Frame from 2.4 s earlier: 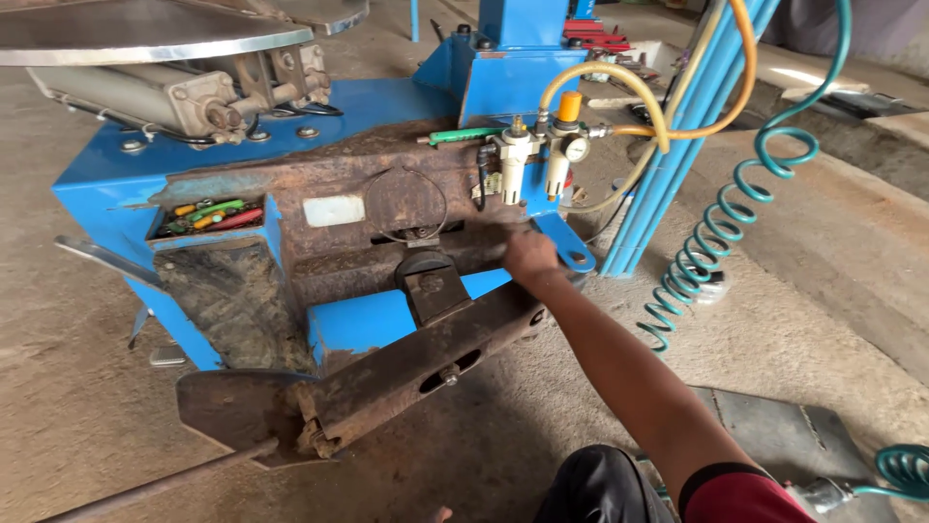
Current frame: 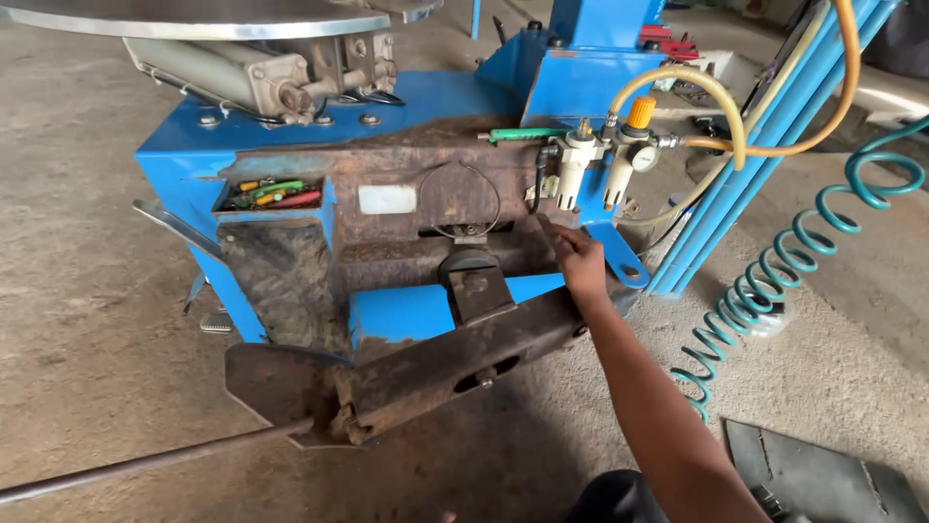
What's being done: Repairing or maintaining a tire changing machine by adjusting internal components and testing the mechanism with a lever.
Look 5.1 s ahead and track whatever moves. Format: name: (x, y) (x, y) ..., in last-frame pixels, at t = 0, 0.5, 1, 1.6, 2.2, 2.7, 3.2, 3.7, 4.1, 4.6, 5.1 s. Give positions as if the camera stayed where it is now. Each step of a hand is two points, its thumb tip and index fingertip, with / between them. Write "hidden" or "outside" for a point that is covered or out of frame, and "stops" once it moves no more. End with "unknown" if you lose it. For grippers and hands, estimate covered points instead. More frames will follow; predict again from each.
small flat metal scraper: (549, 230) (561, 228) (571, 221) (521, 224) (510, 227) (501, 229) (501, 230) (502, 229) (498, 241) hidden hidden
right hand: (559, 240)/(551, 229) (567, 240)/(562, 224) (576, 255)/(571, 248) (535, 231)/(534, 224) (518, 229)/(514, 219) (510, 227)/(507, 222) (509, 231)/(505, 225) (513, 227)/(505, 224) (511, 232)/(504, 230) (508, 225)/(505, 221) (513, 226)/(509, 222)

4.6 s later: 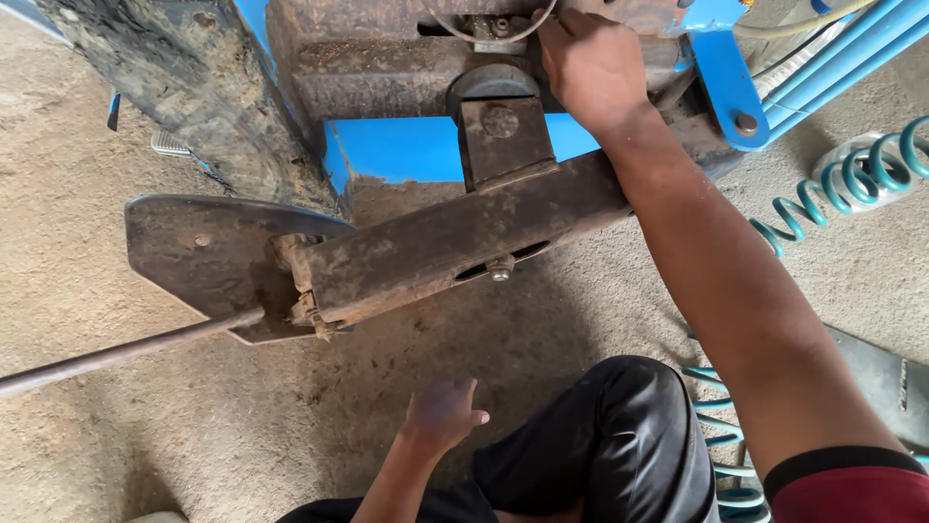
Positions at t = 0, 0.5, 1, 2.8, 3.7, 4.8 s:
left hand: (486, 418)/(469, 385) (489, 415)/(471, 377) (490, 416)/(473, 376) (510, 398)/(504, 362) (505, 422)/(506, 386) (513, 432)/(489, 391)

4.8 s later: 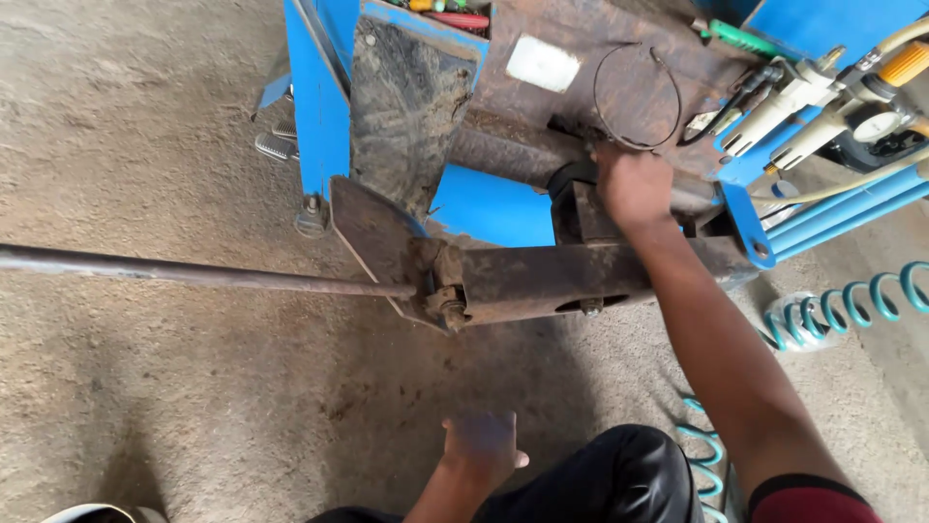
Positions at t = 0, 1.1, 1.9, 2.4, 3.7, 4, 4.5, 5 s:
left hand: (526, 459)/(501, 424) (524, 459)/(500, 423) (521, 454)/(498, 419) (517, 455)/(494, 425) stops
right hand: (599, 155)/(603, 157) (602, 154)/(597, 151) (597, 137)/(596, 135) (627, 141)/(622, 136) (616, 152)/(614, 145) (620, 154)/(619, 144) (610, 158)/(608, 148) (609, 159)/(604, 143)

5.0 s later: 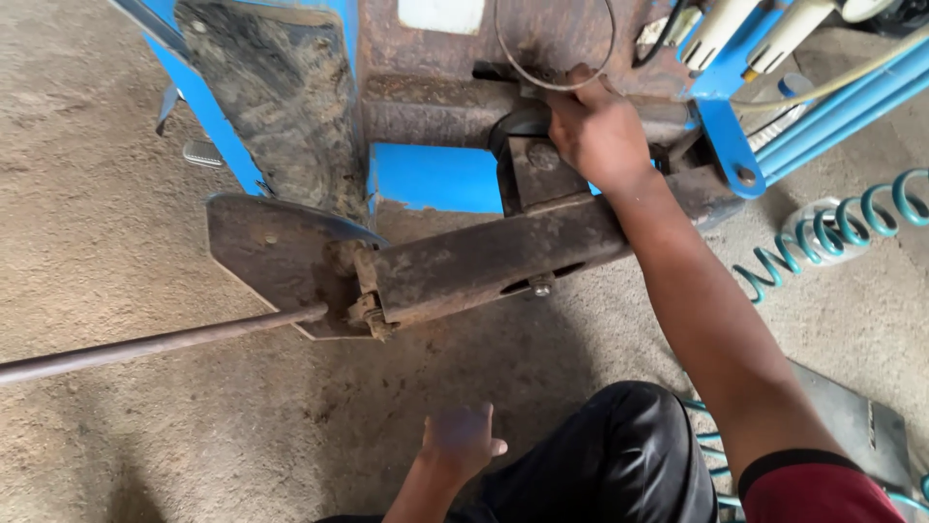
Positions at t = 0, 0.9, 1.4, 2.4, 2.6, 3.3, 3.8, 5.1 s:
small flat metal scraper: hidden hidden hidden (585, 26) (588, 22) (608, 15) hidden hidden
right hand: (558, 110)/(547, 93) (579, 86)/(564, 74) (591, 87)/(588, 78) (591, 61)/(597, 52) (600, 45)/(605, 46) (609, 33)/(614, 32) (590, 33)/(595, 24) (565, 30)/(571, 31)

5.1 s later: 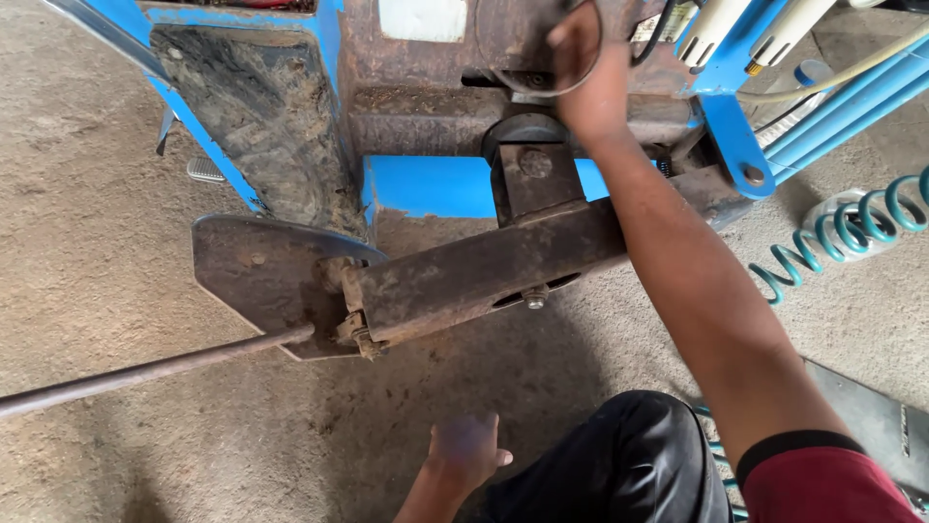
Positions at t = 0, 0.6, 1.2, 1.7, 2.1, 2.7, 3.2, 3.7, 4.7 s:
small flat metal scraper: hidden hidden hidden hidden (448, 90) hidden hidden (435, 107) hidden
left hand: (511, 458)/(487, 430) (516, 453)/(493, 419) (535, 458)/(512, 414) (545, 460)/(523, 413) (537, 461)/(518, 416) outside (107, 430)/(60, 367) (96, 428)/(97, 373) (92, 428)/(79, 393)
right hand: (560, 31)/(567, 31) (521, 101)/(526, 95) (446, 59)/(453, 60) (463, 69)/(464, 64) (483, 97)/(473, 81) (485, 95)/(478, 85) (445, 106)/(441, 90) (456, 113)/(446, 98) (521, 76)/(520, 71)

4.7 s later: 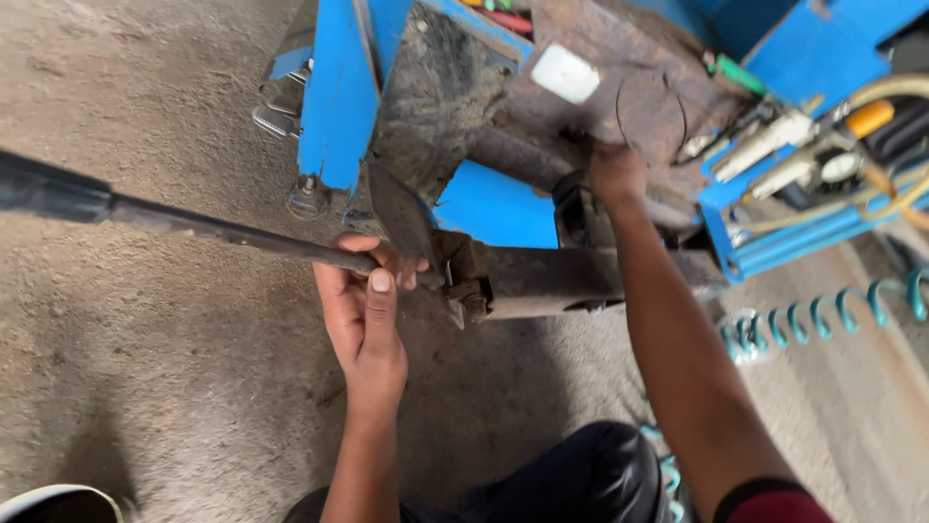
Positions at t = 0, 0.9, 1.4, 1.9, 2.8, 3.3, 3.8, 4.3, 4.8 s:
left hand: (383, 271)/(373, 241) (383, 267)/(373, 241) (389, 271)/(371, 240) (391, 270)/(377, 242) (395, 266)/(385, 241) (404, 264)/(392, 246) (408, 266)/(398, 256) stops
right hand: (591, 152)/(587, 149) (575, 150)/(574, 146) (552, 145)/(550, 139) (534, 134)/(529, 126) (522, 129)/(516, 116) (522, 122)/(511, 107) (536, 116)/(531, 106) (550, 127)/(546, 120) (544, 132)/(536, 129)

